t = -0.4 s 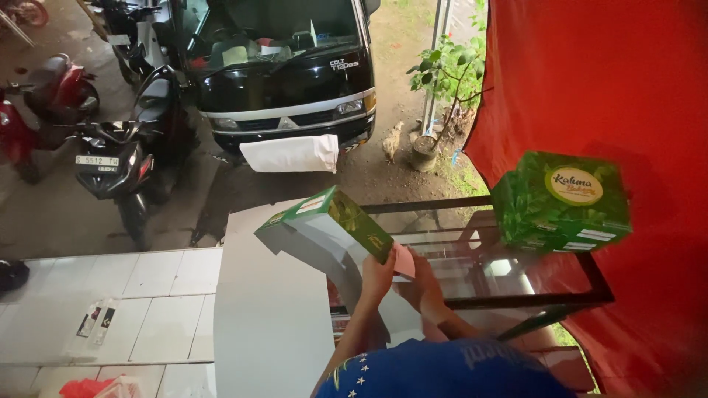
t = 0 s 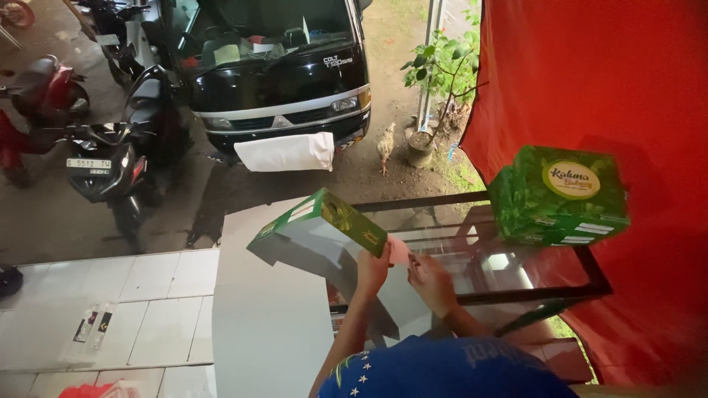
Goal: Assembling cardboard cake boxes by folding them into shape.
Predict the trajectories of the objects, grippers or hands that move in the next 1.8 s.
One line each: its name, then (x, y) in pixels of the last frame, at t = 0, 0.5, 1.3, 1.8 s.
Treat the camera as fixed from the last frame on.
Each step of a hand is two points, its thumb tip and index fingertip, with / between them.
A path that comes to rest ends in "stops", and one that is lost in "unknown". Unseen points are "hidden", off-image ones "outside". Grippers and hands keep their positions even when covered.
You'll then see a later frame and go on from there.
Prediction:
green cardboard cake box: (324, 238) (326, 239) (354, 289) (356, 287)
left hand: (389, 242)/(389, 247) (373, 238)/(371, 239) (397, 244)/(389, 240) (343, 236)/(333, 230)
right hand: (410, 271)/(415, 251) (424, 262)/(424, 253) (409, 248)/(411, 248) (406, 247)/(406, 247)

